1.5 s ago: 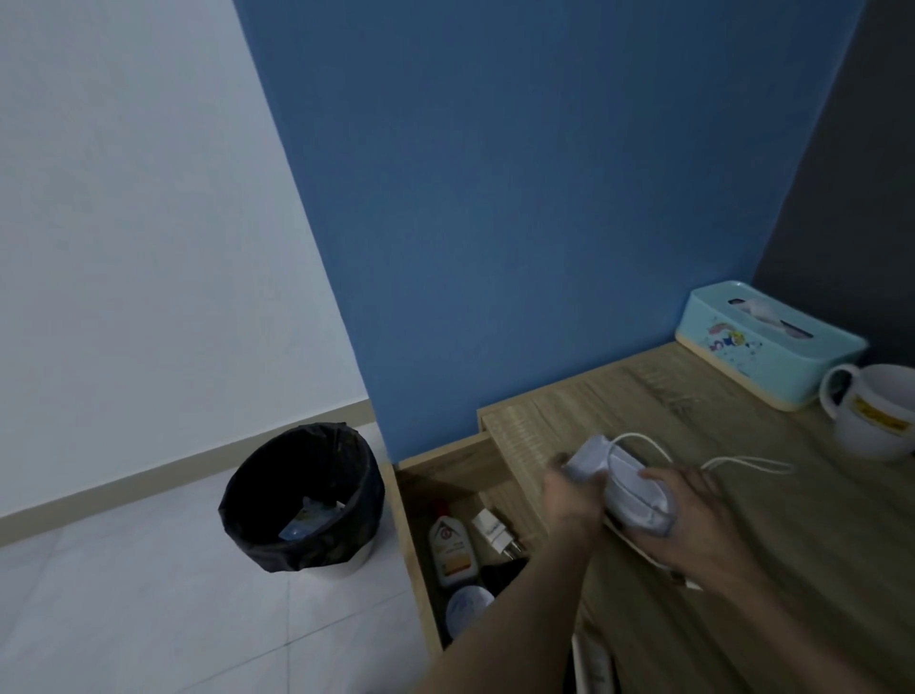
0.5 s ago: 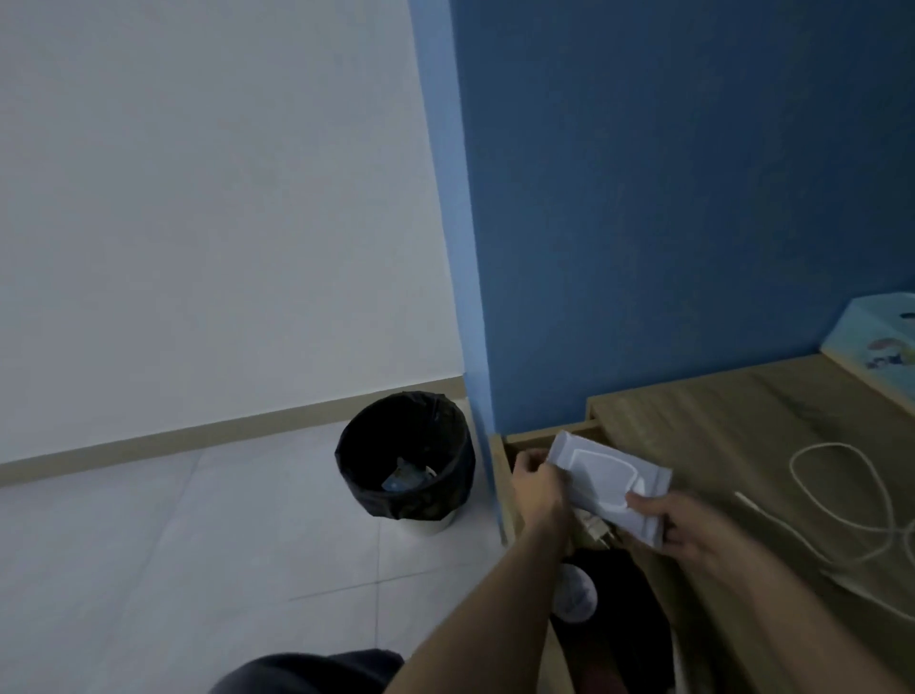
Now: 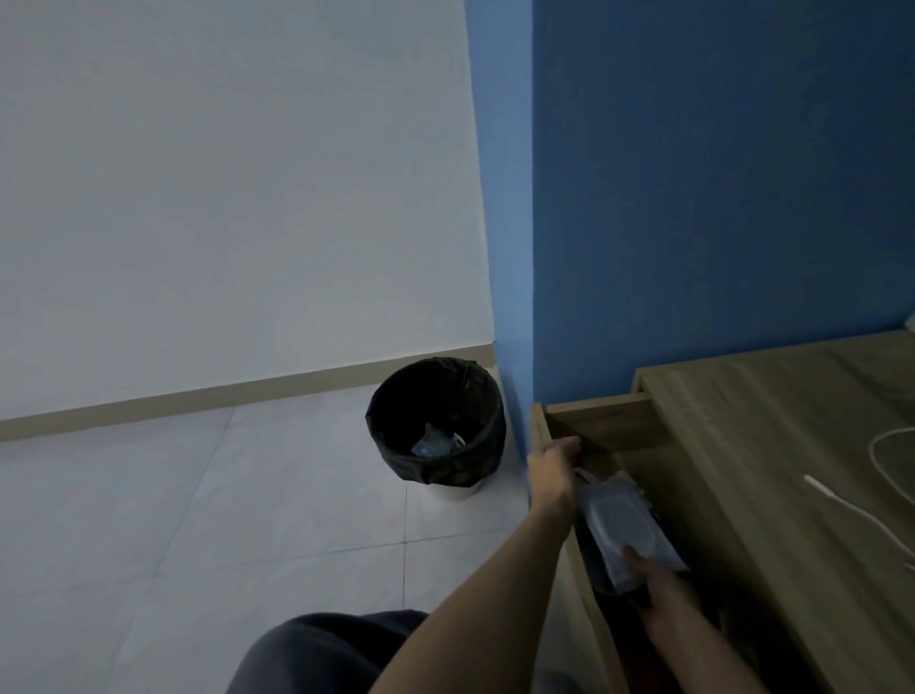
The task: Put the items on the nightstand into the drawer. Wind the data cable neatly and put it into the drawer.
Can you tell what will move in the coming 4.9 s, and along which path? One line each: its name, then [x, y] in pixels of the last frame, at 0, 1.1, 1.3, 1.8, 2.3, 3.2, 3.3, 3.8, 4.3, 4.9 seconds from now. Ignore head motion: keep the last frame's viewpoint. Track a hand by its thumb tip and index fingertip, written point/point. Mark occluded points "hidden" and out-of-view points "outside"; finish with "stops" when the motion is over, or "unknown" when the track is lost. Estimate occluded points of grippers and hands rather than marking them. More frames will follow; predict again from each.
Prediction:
white USB data cable: [884, 494] [884, 494] [884, 494] [884, 494] [884, 494] outside outside outside outside hidden
left hand: [582, 447]/[589, 447] [742, 500]/[754, 503] [737, 496]/[734, 484] [749, 512]/[739, 489] [762, 532]/[753, 490] outside unknown
right hand: [614, 552]/[618, 576] [836, 561]/[832, 555] [834, 579]/[834, 556] [835, 577]/[834, 556] [898, 579]/[898, 546] outside outside unknown

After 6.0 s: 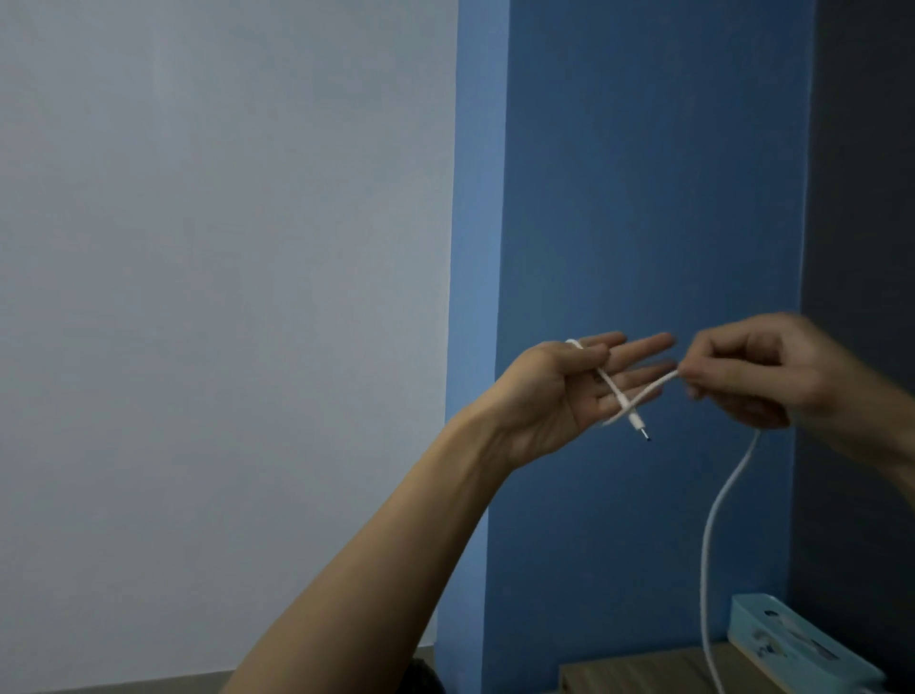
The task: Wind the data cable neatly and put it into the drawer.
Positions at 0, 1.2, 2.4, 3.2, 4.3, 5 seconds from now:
white USB data cable: [650, 389] [611, 366] [653, 401] [592, 388] [635, 425] [556, 367]
left hand: [604, 364]/[636, 337] [610, 415]/[694, 324] [666, 375]/[704, 422] [608, 359]/[638, 374] [652, 421]/[674, 453] [580, 363]/[614, 348]
right hand: [693, 391]/[677, 409] [609, 408]/[625, 433] [665, 333]/[652, 341] [611, 428]/[619, 466] [651, 382]/[639, 363] [588, 454]/[575, 470]

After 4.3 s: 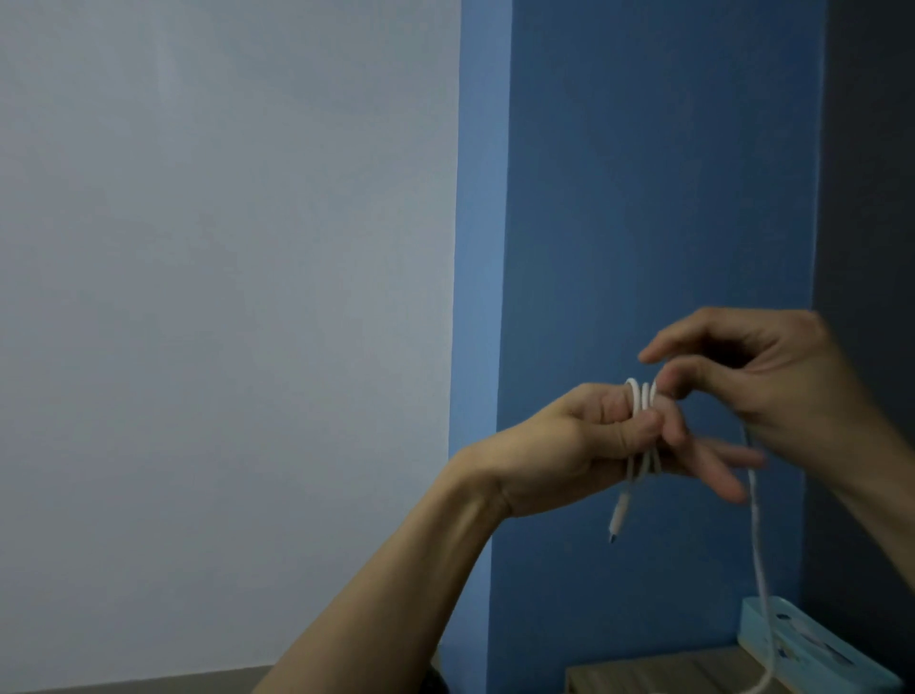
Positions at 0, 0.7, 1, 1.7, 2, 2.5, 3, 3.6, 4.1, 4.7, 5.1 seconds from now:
white USB data cable: [643, 422] [561, 363] [577, 399] [586, 388] [555, 375] [557, 397] [582, 393] [532, 372] [561, 402] [578, 396] [524, 367]
left hand: [661, 418]/[685, 450] [585, 358]/[620, 342] [598, 410]/[629, 419] [612, 379]/[651, 356] [589, 385]/[627, 348] [577, 412]/[608, 430] [613, 391]/[664, 384] [565, 373]/[597, 357] [576, 409]/[604, 439] [608, 419]/[639, 391] [553, 387]/[583, 361]
right hand: [660, 376]/[647, 357] [594, 453]/[580, 469] [617, 403]/[617, 421] [593, 370]/[593, 405] [570, 437]/[574, 474] [599, 402]/[600, 426] [587, 375]/[579, 387] [560, 451]/[543, 474] [600, 426]/[611, 446] [575, 385]/[572, 406] [552, 460]/[528, 473]

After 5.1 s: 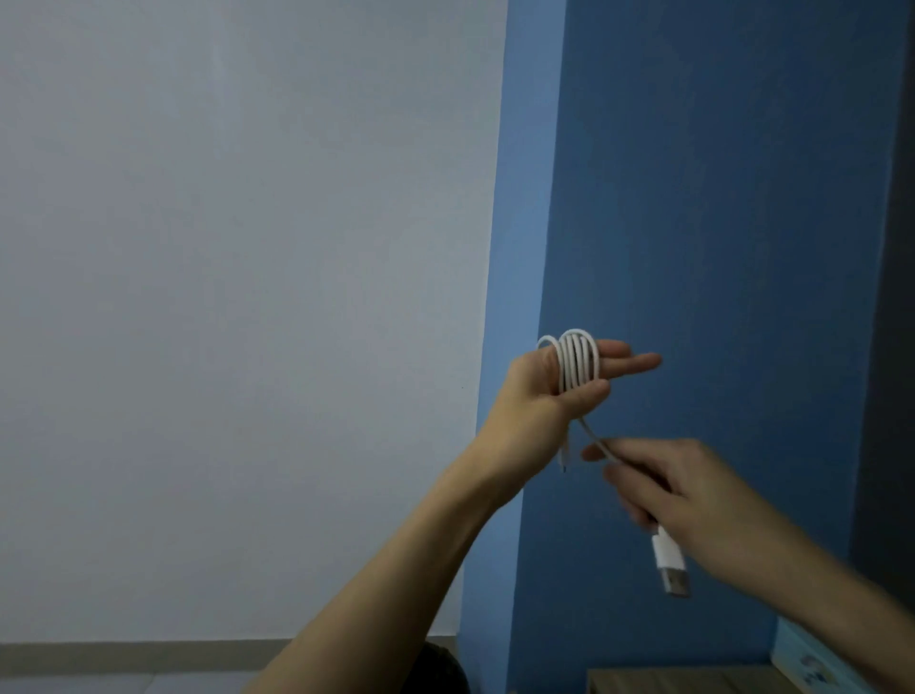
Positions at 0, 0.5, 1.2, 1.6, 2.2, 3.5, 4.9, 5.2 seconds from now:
white USB data cable: [575, 365] [595, 410] [619, 438] [613, 445] [610, 382] [594, 413] [589, 418] [596, 429]
left hand: [604, 387]/[640, 361] [609, 424]/[646, 438] [631, 453]/[640, 488] [631, 456]/[634, 491] [587, 383]/[598, 383] [577, 405]/[583, 394] [595, 420]/[574, 405] [580, 402]/[586, 429]
right hand: [600, 461]/[575, 473] [641, 403]/[658, 407] [646, 424]/[590, 416] [643, 453]/[606, 424] [657, 367]/[631, 349] [624, 404]/[600, 385] [625, 400]/[603, 397] [631, 412]/[609, 405]

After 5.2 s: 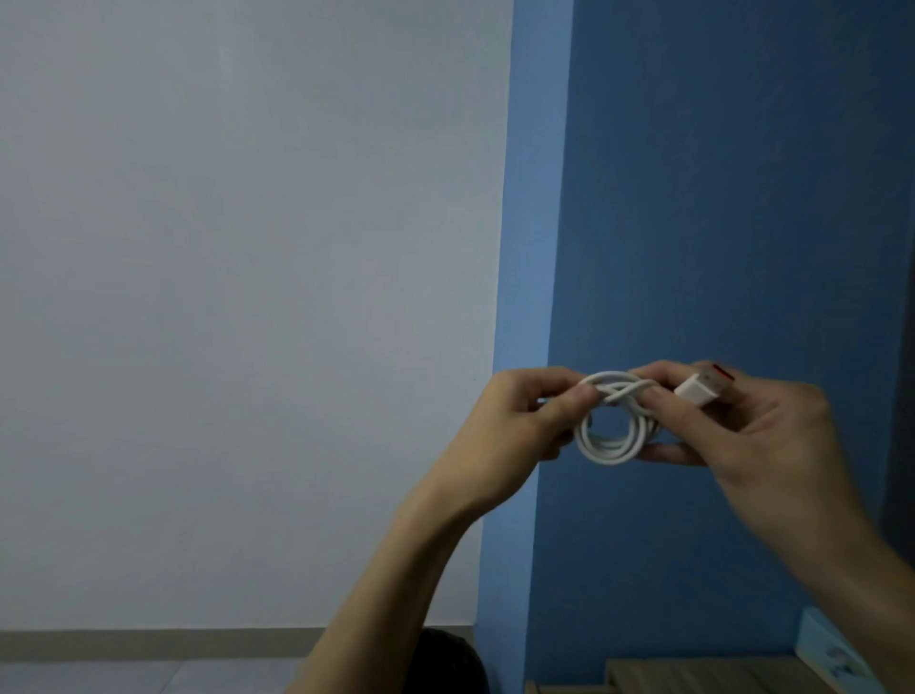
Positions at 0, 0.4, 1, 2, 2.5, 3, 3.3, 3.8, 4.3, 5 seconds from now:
white USB data cable: [613, 415] [612, 423] [590, 420] [602, 412] [611, 414] [605, 418] [607, 422] [592, 450] [573, 434] [603, 469]
left hand: [597, 388]/[602, 415] [619, 408]/[623, 398] [590, 395]/[609, 394] [589, 389]/[613, 388] [598, 396]/[618, 388] [593, 402]/[609, 391] [587, 394]/[619, 388] [588, 427]/[607, 438] [570, 414]/[595, 399] [595, 446]/[584, 469]
right hand: [651, 396]/[627, 389] [654, 393]/[625, 396] [738, 347]/[641, 391] [595, 413]/[631, 379] [578, 423]/[601, 424] [581, 420]/[588, 423] [649, 415]/[593, 415] [688, 397]/[679, 407] [697, 456]/[653, 428] [739, 384]/[688, 377]

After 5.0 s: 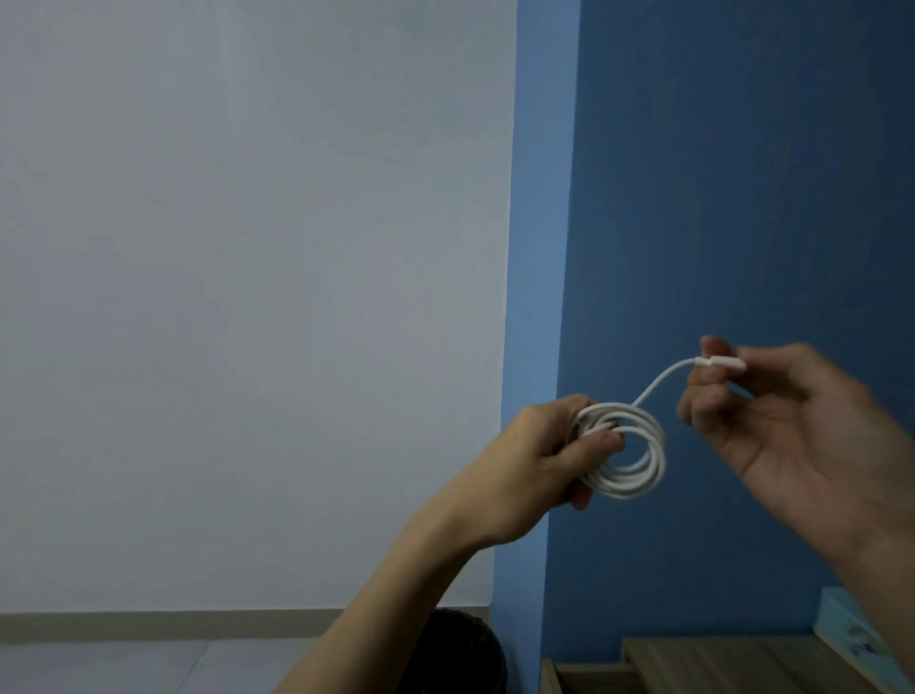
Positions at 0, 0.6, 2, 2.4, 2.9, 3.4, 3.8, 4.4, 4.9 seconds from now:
white USB data cable: [619, 448] [609, 430] [614, 431] [607, 421] [616, 443] [604, 447] [621, 446] [635, 448] [609, 467]
left hand: [610, 425]/[600, 449] [601, 405]/[591, 437] [606, 406]/[603, 431] [606, 409]/[614, 434] [625, 442]/[620, 453] [615, 446]/[632, 449] [622, 442]/[599, 464] [630, 425]/[619, 463] [605, 420]/[586, 479]
right hand: [762, 357]/[707, 352] [613, 443]/[638, 388] [645, 463]/[608, 418] [620, 419]/[594, 418] [622, 437]/[610, 457] [611, 445]/[607, 444] [634, 464]/[599, 442] [606, 451]/[594, 424] [641, 441]/[645, 451]

